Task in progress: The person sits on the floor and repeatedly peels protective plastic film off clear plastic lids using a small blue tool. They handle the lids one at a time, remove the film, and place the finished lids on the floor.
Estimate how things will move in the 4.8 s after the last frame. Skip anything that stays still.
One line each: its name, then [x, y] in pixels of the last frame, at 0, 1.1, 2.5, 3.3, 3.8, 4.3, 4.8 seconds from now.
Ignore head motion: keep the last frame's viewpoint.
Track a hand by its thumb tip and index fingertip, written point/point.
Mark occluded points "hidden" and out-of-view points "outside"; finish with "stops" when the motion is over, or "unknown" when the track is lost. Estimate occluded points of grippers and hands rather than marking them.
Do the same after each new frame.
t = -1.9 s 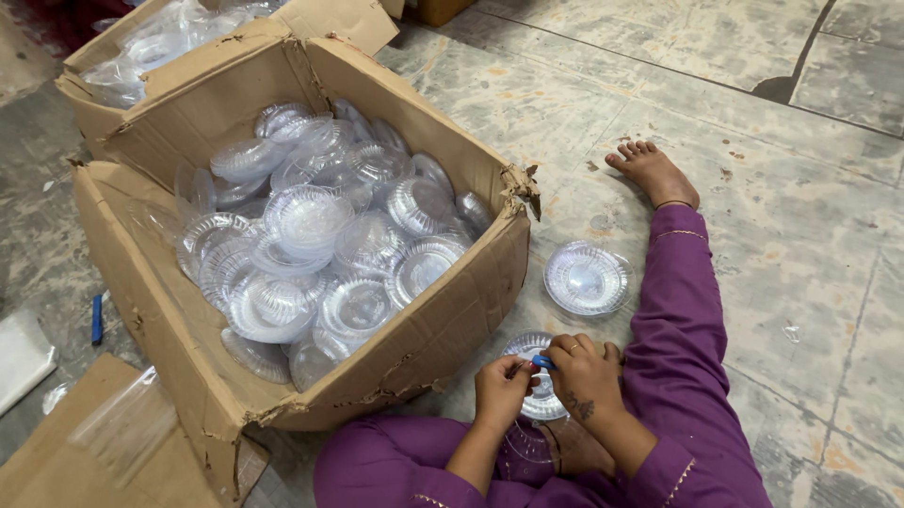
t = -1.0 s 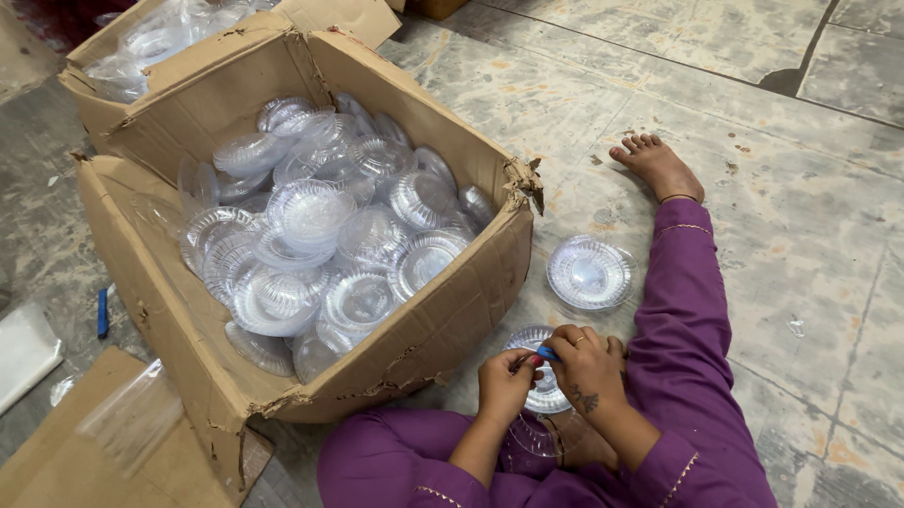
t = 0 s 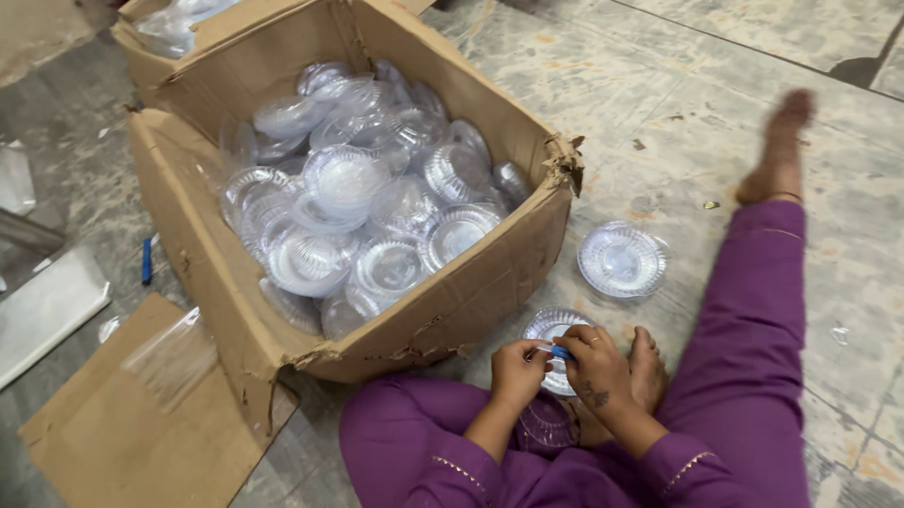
clear fluted plastic lid: [551, 404] [551, 396] [559, 393] [572, 410] [556, 379] [541, 375] [541, 375]
small blue cutter: [562, 353] [568, 344] [615, 335] [611, 355] [626, 354] [640, 353] [644, 349]
left hand: [547, 347]/[553, 344] [554, 344]/[558, 341] [551, 333]/[555, 330] [569, 354]/[573, 351] [542, 330]/[548, 314] stops
right hand: [565, 356]/[555, 338] [568, 346]/[566, 337] [626, 324]/[593, 324] [597, 334]/[597, 347] [612, 300]/[593, 317] [567, 332]/[567, 320] [564, 335]/[566, 321]

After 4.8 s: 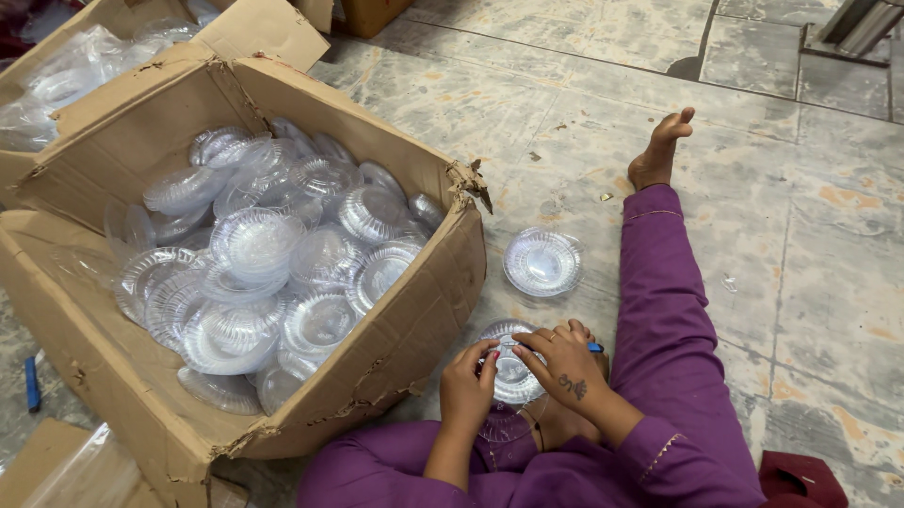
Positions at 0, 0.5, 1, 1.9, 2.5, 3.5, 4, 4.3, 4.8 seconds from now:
clear fluted plastic lid: [504, 399] [504, 400] [507, 404] [513, 404] [515, 409] [510, 417] [510, 415] [509, 414] [509, 406]
left hand: [495, 354]/[496, 342] [494, 356]/[495, 344] [502, 361]/[498, 349] [504, 356]/[499, 349] [507, 362]/[503, 351] [503, 363]/[494, 360] [504, 363]/[493, 362] stops
right hand: [516, 353]/[515, 338] [516, 352]/[514, 338] [514, 354]/[512, 344] [520, 352]/[521, 343] [519, 359]/[519, 351] [516, 356]/[518, 352] [514, 357]/[518, 354] [514, 357]/[519, 355] [527, 353]/[534, 357]

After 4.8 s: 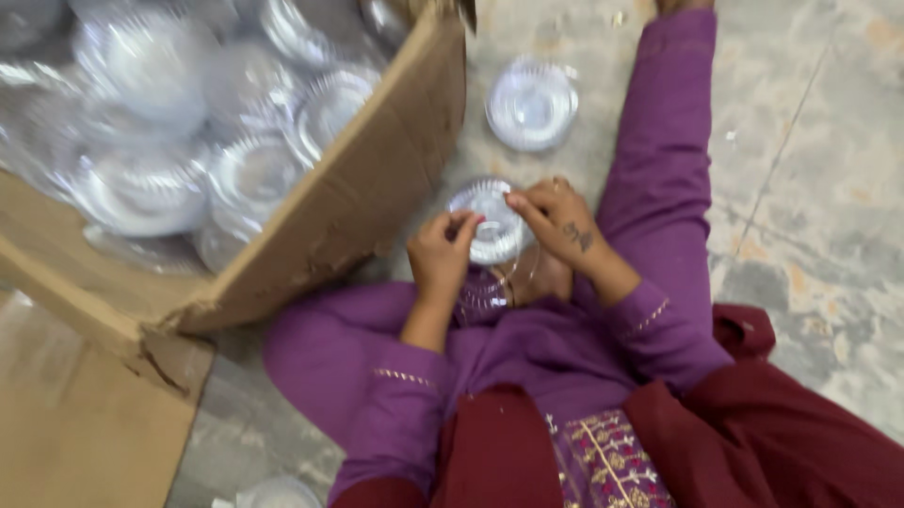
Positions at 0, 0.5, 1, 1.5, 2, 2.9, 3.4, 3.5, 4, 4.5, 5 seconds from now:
clear fluted plastic lid: [487, 258] [490, 261] [491, 260] [491, 249] [491, 238] [486, 250] [484, 254] [483, 254] [483, 252] [490, 241] [495, 249]
small blue cutter: [590, 214] [596, 211] [598, 208] [598, 208] [595, 203] [588, 193] [586, 204] [586, 205] [586, 208] [595, 199] [603, 190]
left hand: [480, 217]/[467, 216] [481, 216]/[471, 211] [484, 215]/[473, 209] [487, 217]/[477, 213] [482, 210]/[474, 210] [480, 211]/[469, 211] [473, 212]/[467, 211] [473, 212]/[466, 211] [475, 212]/[466, 215] [469, 204]/[460, 201] [488, 215]/[486, 205]
right hand: [512, 203]/[518, 207] [504, 212]/[504, 200] [505, 209]/[505, 200] [507, 208]/[508, 203] [519, 193]/[517, 188] [496, 209]/[494, 191] [489, 209]/[492, 196] [487, 209]/[491, 196] [486, 205]/[490, 197] [511, 192]/[510, 180] [510, 209]/[511, 201]

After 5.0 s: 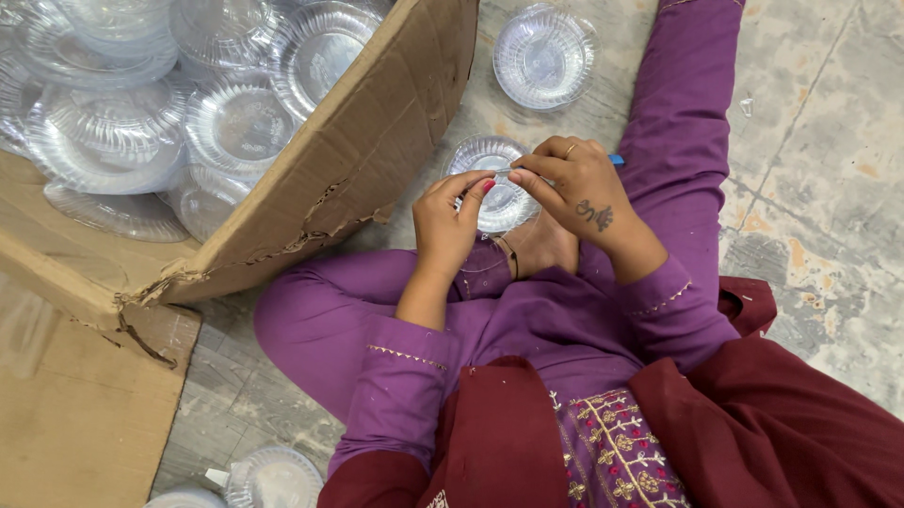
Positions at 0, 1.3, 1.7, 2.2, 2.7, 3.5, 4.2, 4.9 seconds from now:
left hand: [490, 182]/[488, 171] [483, 181]/[482, 171] [486, 182]/[486, 174] [487, 186]/[486, 178] [480, 189]/[479, 182] [478, 188]/[476, 177] [481, 195]/[479, 184] [473, 193]/[474, 184]

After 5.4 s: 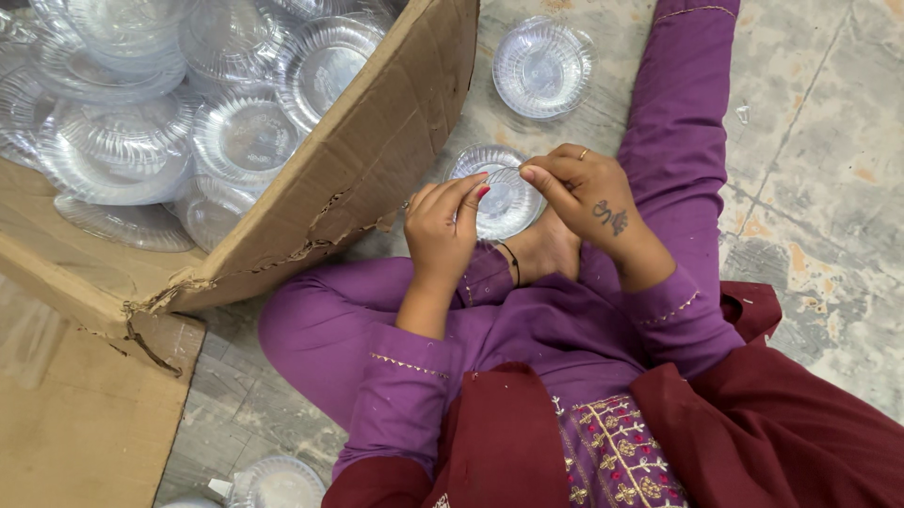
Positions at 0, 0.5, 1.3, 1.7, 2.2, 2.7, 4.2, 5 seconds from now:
clear fluted plastic lid: [494, 216] [491, 212] [487, 221] [483, 211] [489, 216] [467, 208] [466, 211] [471, 197]
small blue cutter: hidden [613, 194] [605, 206] [634, 200] [555, 178] [525, 205] [513, 198] [537, 200]
left hand: [485, 187]/[484, 177] [475, 189]/[473, 177] [469, 193]/[465, 181] [436, 189]/[430, 181] [463, 195]/[459, 196] [453, 198]/[450, 177] [458, 196]/[453, 184] [463, 198]/[458, 182]
right hand: [528, 173]/[527, 165] [511, 174]/[512, 168] [493, 183]/[504, 163] [545, 151]/[552, 141] [524, 179]/[516, 158] [477, 210]/[484, 176] [482, 207]/[482, 177] [512, 208]/[480, 183]

